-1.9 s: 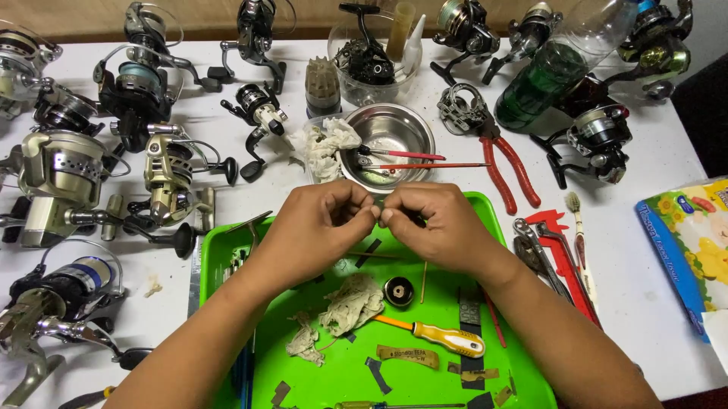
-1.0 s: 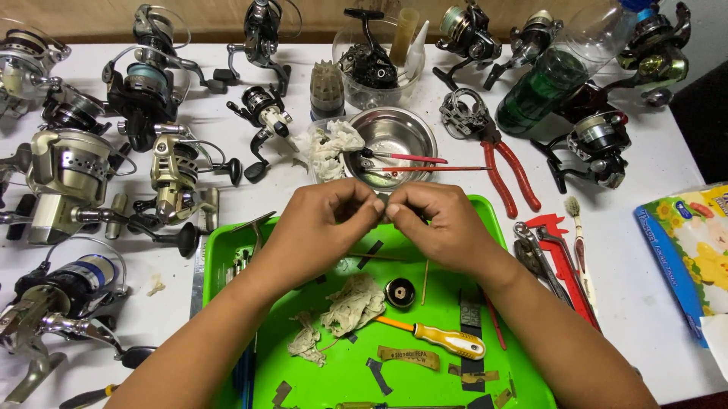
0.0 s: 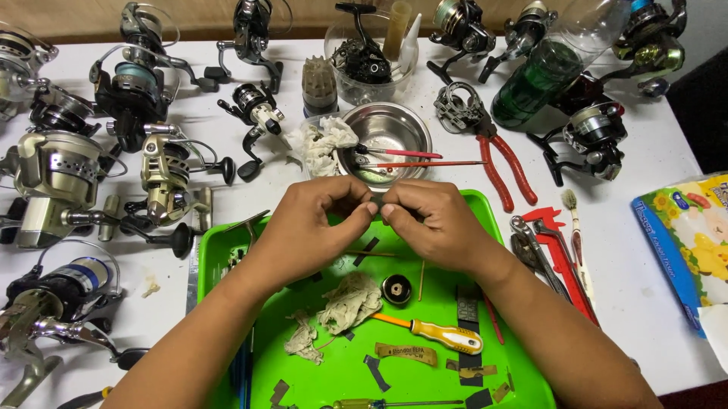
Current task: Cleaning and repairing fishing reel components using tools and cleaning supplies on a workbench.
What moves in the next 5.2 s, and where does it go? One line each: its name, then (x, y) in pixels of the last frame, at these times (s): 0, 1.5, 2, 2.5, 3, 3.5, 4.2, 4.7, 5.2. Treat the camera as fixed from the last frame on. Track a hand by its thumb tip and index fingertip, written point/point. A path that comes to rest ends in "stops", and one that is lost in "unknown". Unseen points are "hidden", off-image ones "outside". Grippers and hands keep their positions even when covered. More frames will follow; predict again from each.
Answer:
left hand: (366, 204)/(374, 210) (370, 207)/(372, 219) (373, 207)/(373, 218) (371, 204)/(371, 222) (372, 202)/(377, 214) (373, 203)/(376, 213) (373, 200)/(377, 207) (372, 199)/(376, 212) (366, 184)/(371, 200)
right hand: (384, 202)/(384, 220) (385, 206)/(396, 226) (385, 203)/(396, 224) (384, 207)/(395, 228) (387, 202)/(398, 221) (387, 205)/(399, 223) (387, 200)/(392, 221) (383, 206)/(392, 225) (388, 191)/(382, 201)

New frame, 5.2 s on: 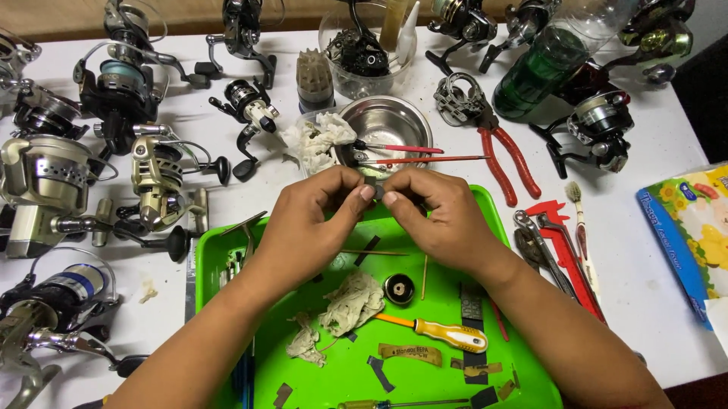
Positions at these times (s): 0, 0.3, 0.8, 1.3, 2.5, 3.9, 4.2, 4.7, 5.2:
left hand: (365, 184)/(371, 200) (367, 187)/(378, 196) (366, 187)/(381, 190) (367, 206)/(370, 210) (369, 207)/(373, 221) (372, 203)/(373, 215) (371, 204)/(371, 218) (368, 204)/(365, 220) (364, 201)/(371, 215)
right hand: (388, 190)/(383, 200) (388, 195)/(383, 202) (390, 190)/(385, 204) (383, 200)/(392, 222) (386, 204)/(400, 226) (385, 201)/(390, 222) (384, 200)/(390, 220) (379, 208)/(387, 229) (380, 201)/(379, 218)

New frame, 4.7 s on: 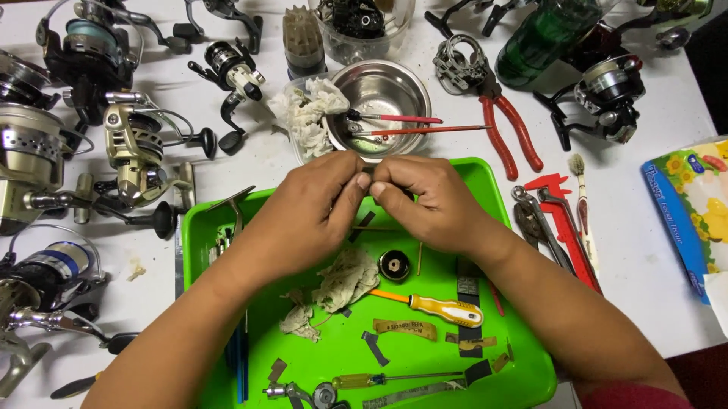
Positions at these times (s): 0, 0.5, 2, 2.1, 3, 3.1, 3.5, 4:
small dark piece of sandpaper: (370, 169) (370, 169) (368, 168) (368, 171) (360, 153) (340, 131) (326, 116) (319, 110)
tiny metal reel part: hidden hidden hidden hidden (375, 154) (385, 138) hidden hidden
left hand: (361, 177)/(359, 194) (358, 173)/(365, 188) (358, 169)/(353, 181) (357, 171)/(353, 184) (350, 157)/(359, 159) (337, 140)/(342, 142) (315, 125)/(323, 130) (307, 118)/(318, 126)
right hand: (374, 181)/(382, 203) (375, 173)/(374, 191) (375, 173)/(383, 182) (372, 178)/(379, 186) (387, 155)/(385, 153) (400, 138)/(401, 134) (373, 113)/(377, 111) (367, 113)/(373, 115)

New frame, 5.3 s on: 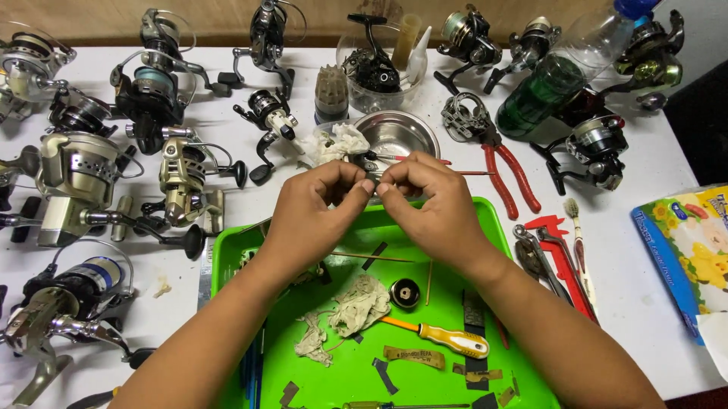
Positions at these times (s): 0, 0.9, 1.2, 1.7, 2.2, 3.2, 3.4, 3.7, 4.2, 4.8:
small dark piece of sandpaper: (372, 181) (376, 181) (379, 187) (364, 170) (375, 181) (378, 186) (376, 180) (371, 175) (383, 181) (386, 184)
left hand: (364, 184)/(369, 188) (366, 186)/(374, 191) (371, 192)/(376, 191) (359, 173)/(364, 174) (364, 184)/(371, 183) (372, 187)/(374, 181) (370, 184)/(372, 157) (365, 179)/(364, 144) (374, 186)/(373, 173) (378, 197)/(377, 188)
right hand: (382, 187)/(381, 190) (381, 189)/(380, 209) (388, 183)/(384, 201) (390, 180)/(382, 198) (388, 182)/(380, 187) (385, 188)/(383, 188) (390, 180)/(387, 183) (388, 179)/(388, 181) (396, 175)/(387, 178) (400, 180)/(389, 188)

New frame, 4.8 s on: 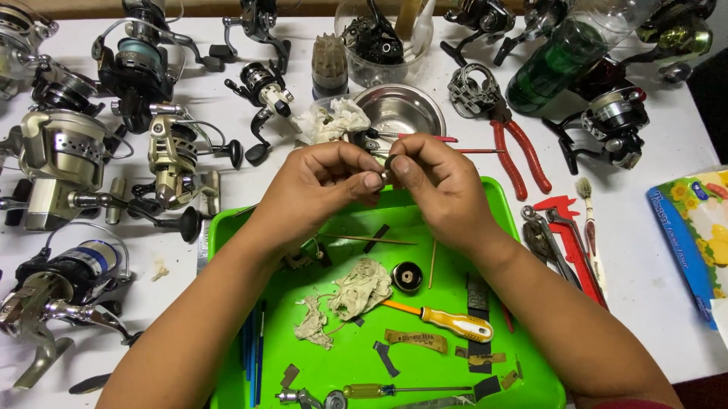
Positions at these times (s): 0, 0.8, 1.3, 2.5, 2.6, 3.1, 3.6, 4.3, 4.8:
small dark piece of sandpaper: (388, 164) (379, 177) (379, 184) (375, 178) (376, 181) (379, 187) (384, 172) (386, 165) (380, 170)
tiny metal reel part: (383, 176) (377, 180) (377, 185) (372, 178) (373, 181) (376, 189) (372, 174) (377, 165) (377, 168)
left hand: (378, 177)/(378, 168) (375, 192)/(373, 178) (375, 192)/(373, 184) (372, 184)/(373, 165) (374, 188)/(374, 171) (373, 195)/(372, 181) (358, 170)/(360, 162) (372, 176)/(373, 163) (373, 173)/(373, 162)
right hand: (403, 158)/(390, 167) (385, 176)/(377, 186) (383, 180)/(373, 184) (379, 182)/(373, 179) (379, 189)/(376, 185) (384, 190)/(375, 188) (388, 179)/(387, 177) (392, 165)/(390, 152) (389, 168)/(387, 161)

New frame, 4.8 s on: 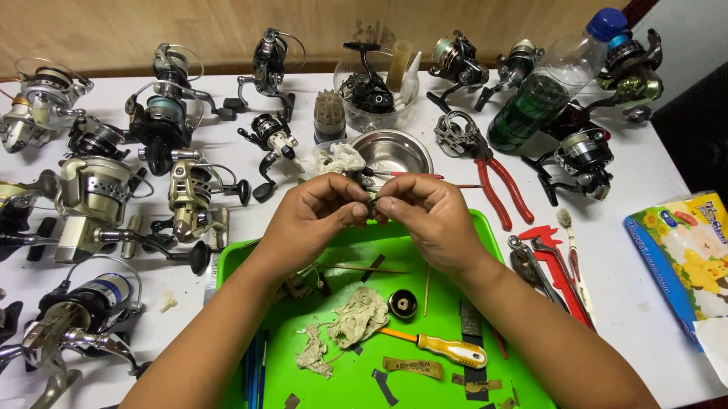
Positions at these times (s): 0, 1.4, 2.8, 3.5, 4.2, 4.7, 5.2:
small dark piece of sandpaper: (373, 204) (371, 212) (369, 209) (380, 198) (424, 229) (409, 239) (409, 244)
left hand: (367, 207)/(367, 197) (366, 215)/(368, 210) (363, 212)/(362, 208) (357, 207)/(355, 196) (361, 257)/(372, 250) (342, 329)/(351, 320) (351, 316)/(340, 320)
right hand: (381, 203)/(380, 196) (374, 213)/(367, 212) (373, 210)/(367, 204) (388, 198)/(381, 187) (430, 232)/(419, 223) (418, 241)/(407, 234) (413, 248)/(414, 243)

